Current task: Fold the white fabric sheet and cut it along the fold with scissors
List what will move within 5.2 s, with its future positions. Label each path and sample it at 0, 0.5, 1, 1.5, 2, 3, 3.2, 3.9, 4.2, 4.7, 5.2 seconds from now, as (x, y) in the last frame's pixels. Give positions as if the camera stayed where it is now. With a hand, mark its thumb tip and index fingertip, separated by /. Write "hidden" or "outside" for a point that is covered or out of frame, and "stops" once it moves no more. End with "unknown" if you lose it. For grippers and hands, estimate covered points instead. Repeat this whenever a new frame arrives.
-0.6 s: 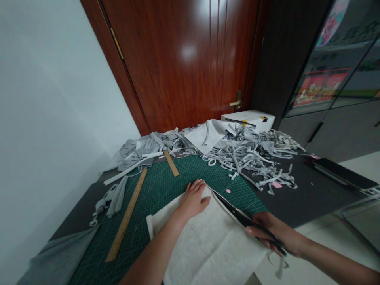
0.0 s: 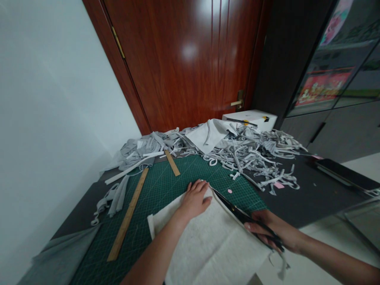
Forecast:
black tailor scissors: (240, 214) (237, 212) (237, 212) (237, 212) (233, 208) (230, 204) (229, 203) (229, 203) (229, 201) (226, 198) (226, 198)
left hand: (210, 199)/(210, 184) (210, 199)/(209, 183) (210, 199)/(208, 184) (210, 198)/(208, 183) (210, 198)/(205, 181) (210, 198)/(205, 181) (209, 197)/(204, 180) (202, 193)/(202, 178) stops
right hand: (243, 226)/(258, 232) (239, 221)/(253, 228) (238, 224)/(254, 229) (239, 219)/(252, 227) (234, 214)/(247, 223) (231, 210)/(244, 219) (229, 209)/(243, 218) (228, 210)/(243, 217) (227, 207)/(240, 213) (223, 205)/(238, 211) (224, 207)/(240, 211)

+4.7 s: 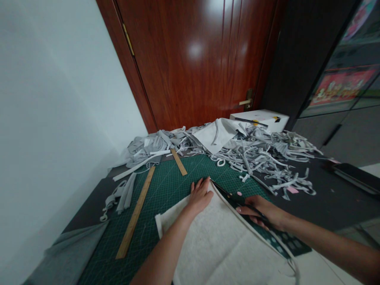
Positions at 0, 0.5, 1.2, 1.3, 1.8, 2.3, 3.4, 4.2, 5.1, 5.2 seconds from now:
black tailor scissors: (237, 200) (237, 200) (236, 199) (236, 199) (239, 201) (235, 199) (235, 197) (235, 197) (239, 193) (243, 186)
long white fabric strip: (274, 235) (274, 235) (274, 235) (274, 235) (274, 235) (274, 235) (274, 235) (274, 235) (282, 242) (278, 234)
left hand: (209, 193)/(209, 177) (208, 193)/(207, 177) (208, 194)/(207, 180) (208, 194)/(208, 182) (209, 192)/(209, 182) (210, 192)/(209, 181) (210, 192)/(209, 182) (210, 192)/(209, 182) (204, 190)/(205, 189) (200, 186)/(201, 186)
right hand: (234, 208)/(250, 214) (235, 210)/(252, 214) (236, 208)/(249, 213) (237, 207)/(250, 213) (240, 212)/(255, 216) (232, 206)/(247, 212) (233, 207)/(250, 209) (233, 208)/(249, 208) (251, 210)/(249, 207) (260, 205)/(253, 201)

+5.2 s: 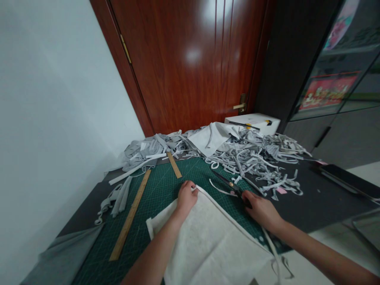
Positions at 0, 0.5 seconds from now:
white fabric sheet: (207, 242) (180, 216)
black tailor scissors: (235, 188) (239, 158)
long white fabric strip: (265, 234) (258, 174)
left hand: (194, 189)/(195, 189) (153, 178)/(153, 173)
right hand: (250, 206)/(244, 203) (251, 166)/(244, 163)

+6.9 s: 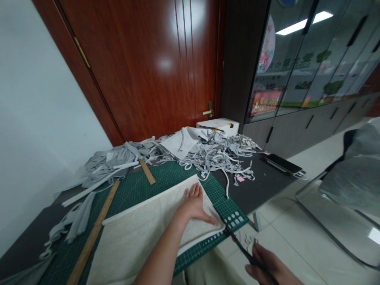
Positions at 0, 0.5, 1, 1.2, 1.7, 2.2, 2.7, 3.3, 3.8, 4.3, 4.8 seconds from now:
black tailor scissors: (236, 241) (236, 240) (235, 240) (235, 240) (237, 242) (233, 239) (231, 238) (233, 237) (231, 234) (230, 232) (228, 230)
left hand: (217, 227)/(203, 186) (216, 226)/(202, 186) (216, 227)/(201, 186) (217, 227)/(201, 186) (219, 233)/(202, 190) (220, 231)/(202, 189) (220, 231)/(202, 189) (208, 210)/(201, 191) (207, 209)/(198, 188) unknown

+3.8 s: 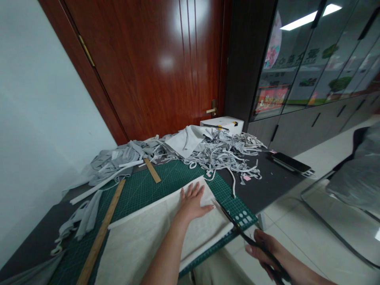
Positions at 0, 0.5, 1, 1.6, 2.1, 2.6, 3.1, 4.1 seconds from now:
black tailor scissors: (241, 233) (239, 231) (238, 228) (237, 228) (237, 226) (232, 218) (231, 217) (229, 215)
right hand: (244, 244)/(257, 249) (237, 241)/(247, 243) (233, 239)/(243, 240) (233, 242)/(243, 240) (234, 232)/(244, 235) (226, 223)/(238, 228) (224, 222)/(237, 227) (223, 218)/(235, 224)

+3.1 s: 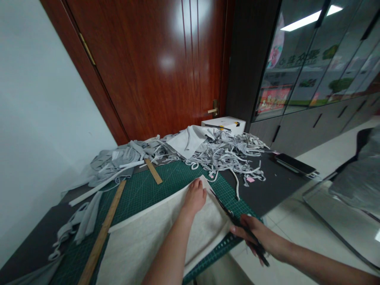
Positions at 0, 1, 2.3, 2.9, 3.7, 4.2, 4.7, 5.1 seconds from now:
black tailor scissors: (236, 221) (234, 218) (230, 212) stops
right hand: (229, 225)/(242, 231) (228, 221)/(240, 228) (222, 214)/(232, 219) (222, 211)/(232, 216) stops

